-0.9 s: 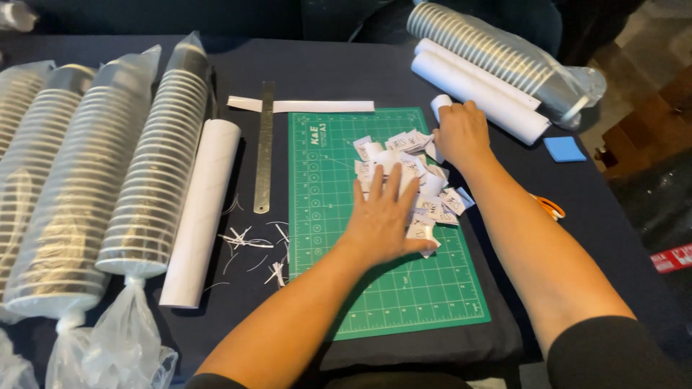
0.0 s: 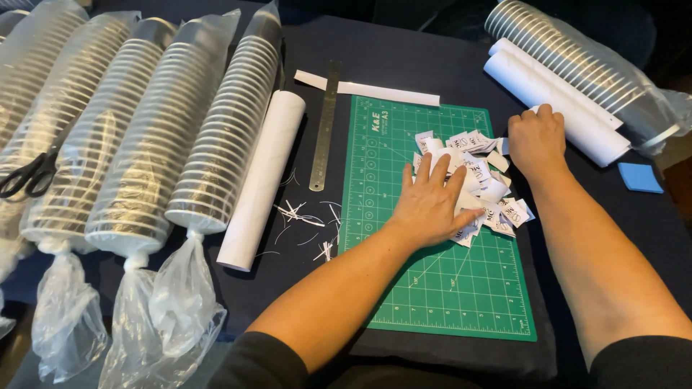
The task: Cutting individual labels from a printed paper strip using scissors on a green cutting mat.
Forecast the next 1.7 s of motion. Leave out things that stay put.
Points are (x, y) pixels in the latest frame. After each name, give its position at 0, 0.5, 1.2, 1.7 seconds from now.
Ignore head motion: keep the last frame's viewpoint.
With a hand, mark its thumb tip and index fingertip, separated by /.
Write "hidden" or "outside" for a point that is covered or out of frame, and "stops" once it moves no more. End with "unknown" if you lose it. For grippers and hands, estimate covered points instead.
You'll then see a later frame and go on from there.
white paper roll: (534, 110) hidden hidden (563, 190)
left hand: (481, 211)/(461, 170) (475, 213)/(464, 169) (489, 240)/(477, 175) (476, 224)/(472, 175)
right hand: (521, 129)/(519, 130) (525, 133)/(524, 135) (529, 148)/(530, 134) (539, 133)/(536, 117)

